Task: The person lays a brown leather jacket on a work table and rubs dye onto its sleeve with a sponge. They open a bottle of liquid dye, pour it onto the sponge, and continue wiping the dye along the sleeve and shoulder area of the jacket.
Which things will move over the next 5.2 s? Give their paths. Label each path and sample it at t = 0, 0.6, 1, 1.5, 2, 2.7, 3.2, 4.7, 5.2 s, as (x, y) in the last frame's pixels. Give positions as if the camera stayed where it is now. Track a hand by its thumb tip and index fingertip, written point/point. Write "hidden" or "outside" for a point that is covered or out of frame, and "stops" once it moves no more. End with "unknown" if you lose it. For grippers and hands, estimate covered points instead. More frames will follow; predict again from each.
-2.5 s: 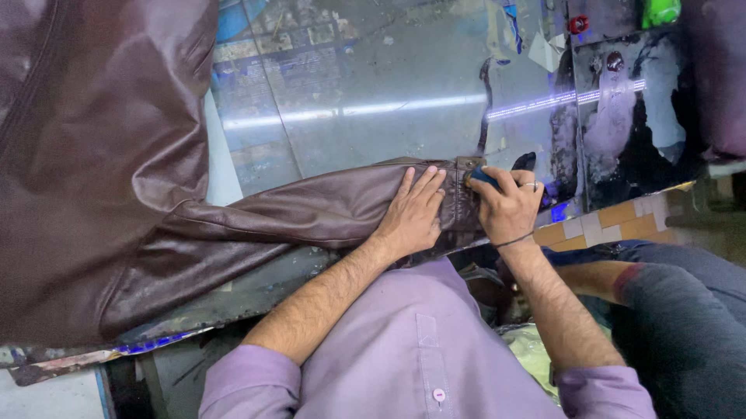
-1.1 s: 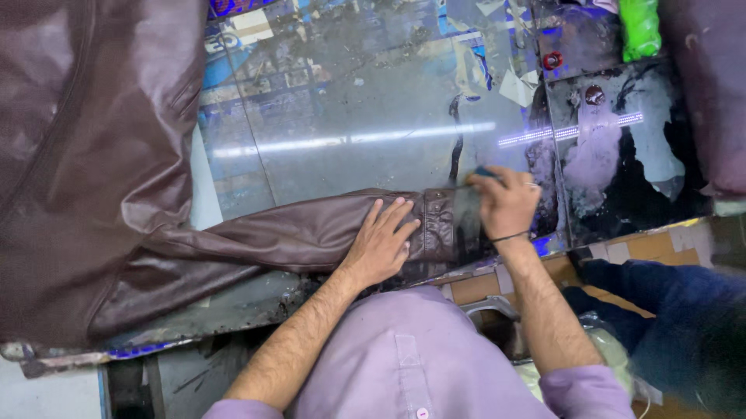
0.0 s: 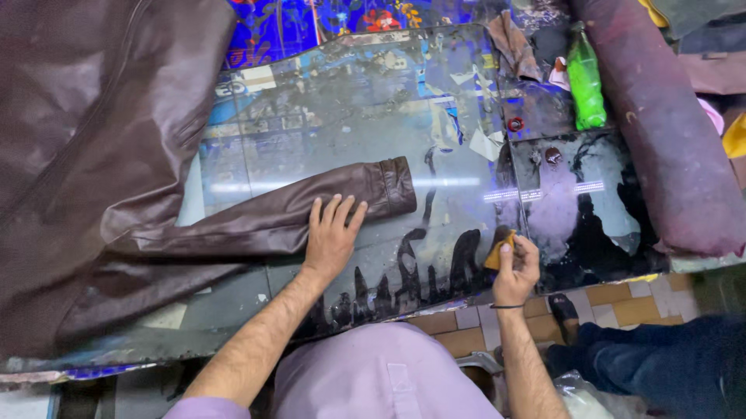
brown leather jacket: (111, 192) (112, 211) (115, 218) (112, 224) (111, 228) (110, 234) (113, 232) (105, 232) (105, 231)
yellow and blue sponge: (501, 248) (481, 257) (448, 236) (424, 269) (392, 242) (408, 221) (426, 224) (388, 224) (398, 230)
left hand: (360, 231)/(370, 206) (360, 197)/(368, 181) (391, 247)/(388, 213) (363, 241)/(366, 232) (373, 239)/(371, 225) (375, 242)/(371, 232) (376, 249)/(371, 237) (360, 224)/(373, 217) (359, 224)/(374, 217)
right hand: (506, 246)/(514, 237) (489, 251)/(495, 239) (462, 225)/(456, 215) (436, 262)/(432, 250) (407, 249)/(394, 241) (414, 239)/(399, 235) (426, 238)/(414, 231) (391, 245)/(376, 236) (402, 251)/(388, 243)

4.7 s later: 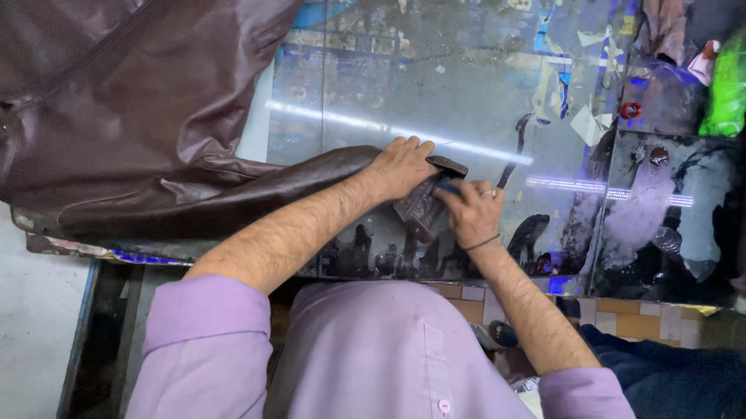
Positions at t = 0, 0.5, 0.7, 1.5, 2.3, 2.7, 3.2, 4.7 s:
brown leather jacket: (163, 122) (164, 119) (165, 116) (165, 116) (157, 107) (156, 105) (155, 105) (162, 112)
yellow and blue sponge: (450, 186) (459, 195) (453, 192) (447, 193) (435, 178) (414, 217) (424, 204) (434, 201)
left hand: (418, 178)/(432, 174) (416, 178)/(433, 174) (416, 183)/(425, 178) (416, 194)/(425, 183) (412, 178)/(427, 166) (420, 188)/(430, 171) (409, 177)/(430, 171) (440, 157)/(464, 140)
right hand: (447, 208)/(434, 196) (457, 217)/(446, 205) (444, 219)/(435, 210) (451, 210)/(439, 197) (435, 200)/(424, 186) (418, 232)/(408, 219) (421, 223)/(414, 209) (435, 217)/(425, 200)

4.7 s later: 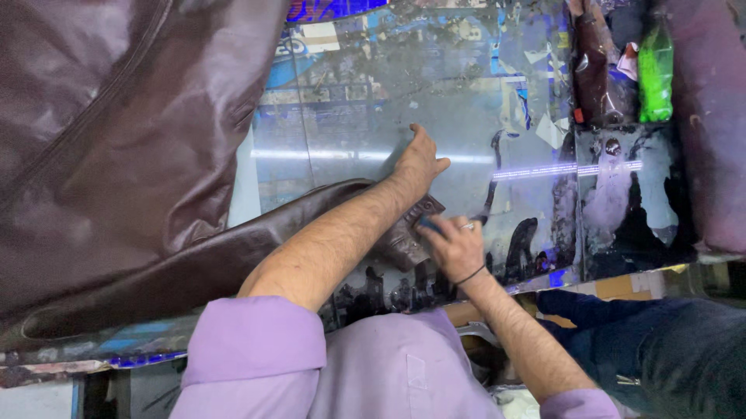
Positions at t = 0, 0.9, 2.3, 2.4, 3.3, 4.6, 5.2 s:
brown leather jacket: (140, 198) (134, 199) (147, 170) (157, 167) (361, 247) stops
yellow and blue sponge: (429, 225) (451, 192) (430, 218) (454, 209) (544, 220) (525, 224) (536, 228)
bottle of brown dye: (592, 72) (592, 72) (592, 72) (592, 72) (592, 72) (580, 76) (649, 64)
left hand: (421, 180)/(439, 159) (420, 175)/(435, 156) (389, 166)/(412, 152) (386, 168)/(410, 153) (429, 301)/(436, 287) (584, 66)/(542, 49) (630, 85)/(616, 50)
right hand: (433, 240)/(421, 226) (447, 204)/(440, 194) (432, 229)/(422, 220) (456, 226)/(446, 216) (464, 266)/(476, 251) (508, 231)/(524, 222) (519, 231)/(539, 220)

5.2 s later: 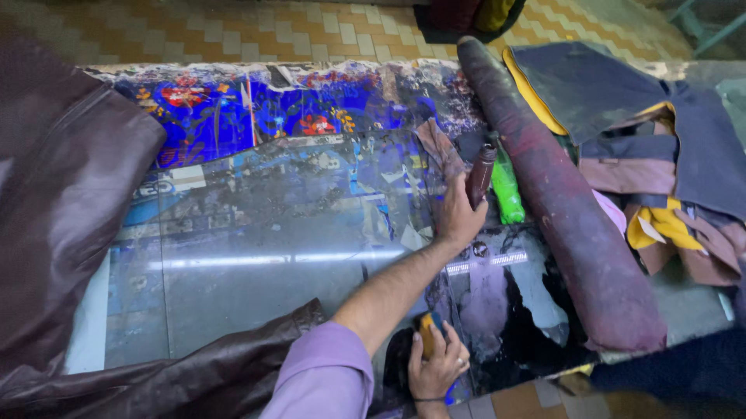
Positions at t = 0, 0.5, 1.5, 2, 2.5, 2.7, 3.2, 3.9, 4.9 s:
yellow and blue sponge: (429, 334) (507, 258) (510, 299) (513, 310) (514, 314) (510, 317) (504, 321) (479, 255) (504, 311)
bottle of brown dye: (479, 180) (433, 250) (438, 313) (435, 320) (439, 328) (439, 329) (445, 333) (422, 314) (432, 329)
left hand: (485, 193)/(465, 167) (431, 268)/(425, 230) (446, 331)/(454, 290) (444, 337)/(456, 294) (446, 347)/(459, 304) (446, 346)/(459, 305) (446, 347)/(458, 308) (422, 332)/(421, 293) (439, 345)/(447, 305)
right hand: (417, 337)/(433, 324) (501, 259)/(507, 245) (521, 315)/(526, 289) (516, 326)/(524, 301) (525, 327)/(531, 303) (515, 326)/(519, 307) (502, 330)/(512, 311) (483, 264)/(479, 250) (508, 324)/(515, 301)

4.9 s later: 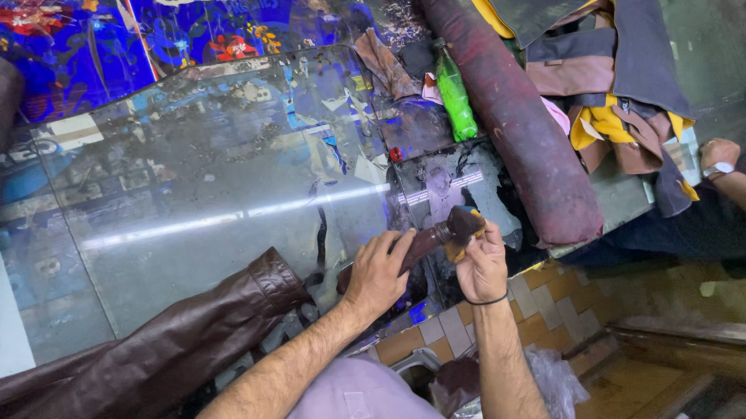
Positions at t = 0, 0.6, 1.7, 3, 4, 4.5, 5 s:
yellow and blue sponge: (465, 228) (468, 237) (461, 238) (460, 220) (450, 230) (477, 192) (449, 203)
left hand: (407, 271)/(410, 231) (407, 270)/(410, 229) (408, 276)/(414, 236) (402, 269)/(401, 229) (406, 280)/(410, 242) (402, 282)/(402, 244) (393, 275)/(393, 235)
right hand: (470, 239)/(475, 217) (476, 249)/(480, 225) (462, 249)/(473, 229) (472, 234)/(475, 207) (452, 242)/(460, 222) (477, 192)/(486, 176) (445, 203)/(446, 197)

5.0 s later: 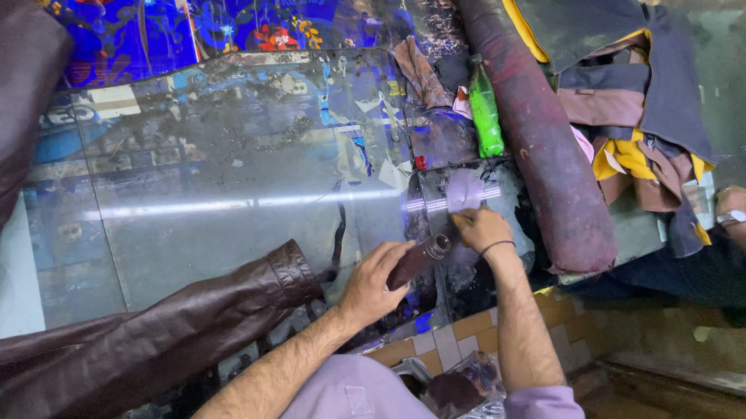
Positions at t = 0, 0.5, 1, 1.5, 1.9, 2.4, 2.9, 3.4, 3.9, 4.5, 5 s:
yellow and blue sponge: (465, 216) (461, 248) (467, 193) (427, 152) (472, 191) (470, 200) stops
bottle of brown dye: (408, 265) (417, 269) (399, 273) (384, 279) (368, 280) (387, 308) (372, 348) (343, 365) (348, 378) (344, 385) (329, 418)
red bottle cap: (420, 162) (420, 162) (420, 162) (417, 163) (453, 193) (452, 312) (414, 362) (379, 409) outside outside outside
left hand: (406, 282)/(412, 242) (413, 286)/(422, 246) (396, 290)/(398, 249) (383, 292)/(382, 256) (374, 289)/(371, 256) (386, 326)/(395, 286) (365, 366)/(384, 327) (333, 388)/(359, 349) (332, 386)/(362, 358) (331, 399)/(360, 366) outside/(354, 399)
right hand: (459, 216)/(462, 211) (464, 258)/(469, 241) (462, 199)/(474, 185) (421, 175)/(413, 151) (443, 199)/(441, 184) (447, 321)/(461, 295) (414, 366)/(417, 342) (388, 397)/(377, 378) outside/(383, 391) outside/(389, 394) outside

